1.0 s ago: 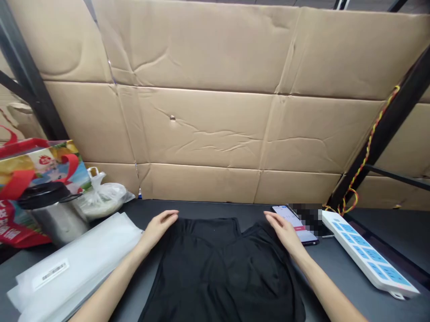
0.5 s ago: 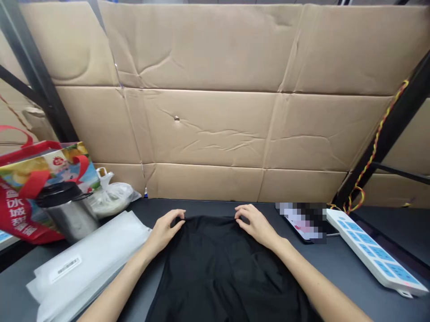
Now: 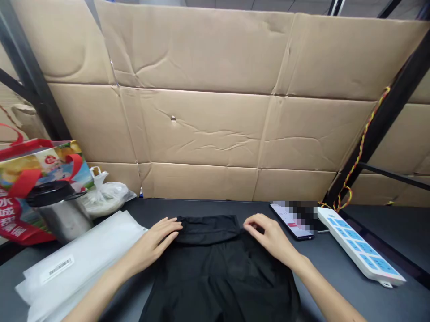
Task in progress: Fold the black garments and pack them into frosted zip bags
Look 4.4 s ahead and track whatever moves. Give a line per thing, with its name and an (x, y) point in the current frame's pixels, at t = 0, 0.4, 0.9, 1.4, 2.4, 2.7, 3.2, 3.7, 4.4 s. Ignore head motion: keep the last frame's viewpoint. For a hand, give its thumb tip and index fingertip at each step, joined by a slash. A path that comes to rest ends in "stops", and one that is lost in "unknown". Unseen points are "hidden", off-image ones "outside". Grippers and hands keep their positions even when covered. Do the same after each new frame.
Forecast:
black garment: (222, 271) (224, 272) (226, 275) (224, 277) (225, 246) (230, 242) (219, 243) (213, 244) (225, 242)
left hand: (178, 236)/(185, 230) (189, 253)/(201, 241) (179, 320)/(180, 296) unknown
right hand: (249, 226)/(246, 229) (261, 227)/(261, 228) (282, 301)/(271, 276) (281, 310)/(269, 313) (263, 241)/(278, 249) (267, 227)/(279, 236) (254, 213)/(255, 215) (232, 225)/(237, 229) (249, 224)/(256, 228)

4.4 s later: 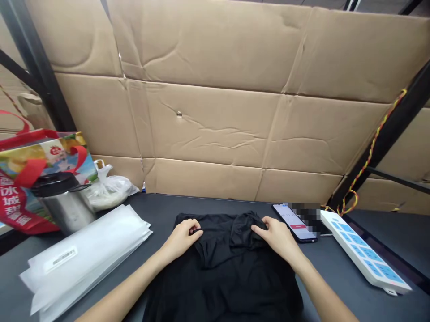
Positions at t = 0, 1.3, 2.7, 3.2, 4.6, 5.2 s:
black garment: (227, 241) (208, 241) (210, 254) (213, 222) (210, 225) (214, 223)
frosted zip bag: (85, 249) hidden (202, 224) (210, 221) (208, 225) (212, 225)
right hand: (252, 224)/(259, 228) (214, 261)/(202, 236) (221, 254)/(204, 238) (210, 239)/(208, 234) (246, 234)/(243, 236) (247, 234)/(245, 240)

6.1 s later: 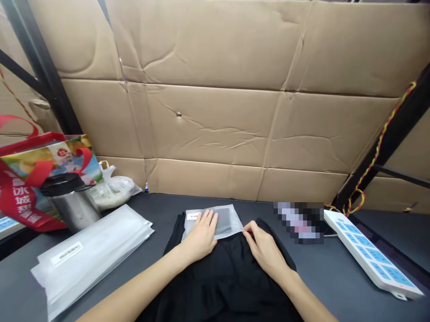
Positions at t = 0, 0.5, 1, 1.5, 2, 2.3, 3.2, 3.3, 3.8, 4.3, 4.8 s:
black garment: (218, 220) (170, 201) (166, 203) stops
black garment: (223, 276) (223, 276) (221, 267) (219, 272) (224, 272) (225, 272) (232, 247) (232, 239) (230, 240) (235, 237) (221, 240)
frosted zip bag: (213, 223) (166, 202) (162, 204) stops
left hand: (214, 238)/(219, 216) (159, 210)/(174, 197) (188, 214)/(188, 214) (180, 237)/(182, 240) (190, 242)/(202, 232) (192, 274)/(188, 271) (177, 242)/(175, 246) (182, 222)/(178, 226) (185, 222)/(187, 223) (200, 245)/(205, 224) (200, 247)/(205, 227)
right hand: (247, 232)/(246, 236) (248, 233)/(243, 232) (240, 216)/(236, 213) (243, 235)/(239, 237) (261, 220)/(260, 220) (265, 250)/(261, 250) (275, 236)/(275, 243) (269, 224)/(270, 230) (275, 239)/(286, 249) (282, 218)/(287, 222) (246, 222)/(245, 228)

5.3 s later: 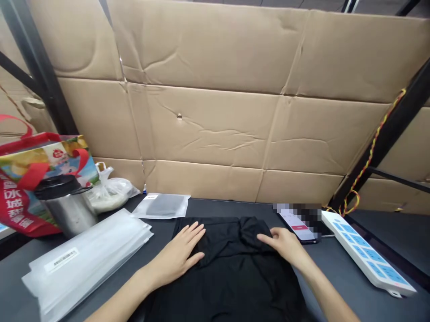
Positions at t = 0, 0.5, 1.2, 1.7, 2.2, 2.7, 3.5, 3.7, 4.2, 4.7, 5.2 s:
black garment: (232, 240) (207, 243) (211, 243) (212, 242) (263, 223) (226, 255) (222, 233) (226, 232) (220, 230) (225, 231) (225, 236)
frosted zip bag: (86, 251) (86, 251) (89, 246) (90, 254) (205, 240) (202, 236) (219, 232) (222, 233) (218, 233) (220, 234) (219, 238)
left hand: (202, 253)/(209, 229) (201, 254)/(206, 231) (133, 244)/(130, 243) (111, 246)/(98, 257) (223, 247)/(220, 254) (224, 240)/(219, 246) (226, 233)/(225, 240) (228, 247)/(223, 253) (247, 247)/(245, 242) (228, 255)/(228, 259) (220, 246)/(224, 231)
right hand: (260, 233)/(274, 242) (209, 255)/(209, 239) (213, 264)/(203, 236) (217, 252)/(204, 233) (275, 215)/(259, 212) (256, 279)/(218, 259) (219, 246)/(216, 246) (241, 264)/(229, 260) (254, 244)/(248, 244) (257, 245)/(254, 251) (255, 251)/(244, 243)

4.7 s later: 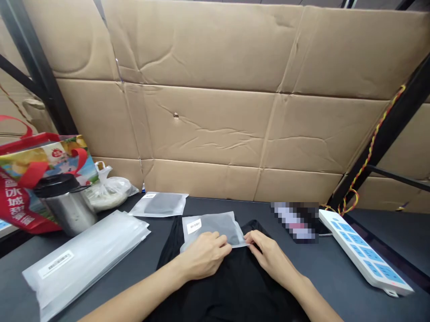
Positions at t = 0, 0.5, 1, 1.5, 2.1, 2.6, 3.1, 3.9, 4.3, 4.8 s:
black garment: (218, 229) (218, 234) (219, 234) (214, 225) (166, 196) (160, 198) stops
black garment: (225, 284) (225, 284) (225, 284) (225, 284) (225, 284) (219, 272) (219, 268) (220, 275) (219, 272) (219, 264)
frosted zip bag: (212, 232) (212, 236) (212, 236) (207, 226) (160, 199) (157, 200) stops
left hand: (223, 253)/(222, 257) (214, 244)/(218, 229) (226, 254)/(221, 221) (194, 238)/(216, 220) (162, 218)/(167, 201) (194, 217)/(195, 218) (184, 236)/(186, 238) (192, 249)/(207, 238) outside (163, 295)/(163, 299)
right hand: (252, 243)/(248, 249) (249, 249)/(238, 241) (248, 248)/(241, 247) (248, 240)/(245, 237) (242, 252)/(235, 241) (248, 220)/(243, 216) (248, 230)/(246, 233) (255, 242)/(254, 245) outside/(270, 285) (274, 281)/(273, 289)

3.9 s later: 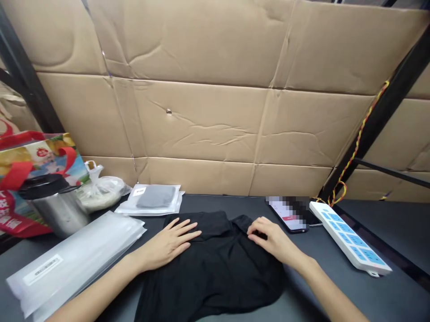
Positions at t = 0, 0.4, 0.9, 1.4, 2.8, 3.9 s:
black garment: (215, 266) (215, 263) (213, 255) (213, 235) (187, 236) (195, 237)
left hand: (189, 245)/(203, 234) outside/(171, 318) (161, 290)/(161, 294) (180, 221)/(177, 226) (188, 242)/(198, 226) (177, 231)/(186, 227)
right hand: (250, 234)/(249, 238) (284, 320)/(264, 274) (268, 270)/(267, 278) (248, 216)/(252, 226) (204, 230)/(210, 230) (237, 232)/(249, 243)

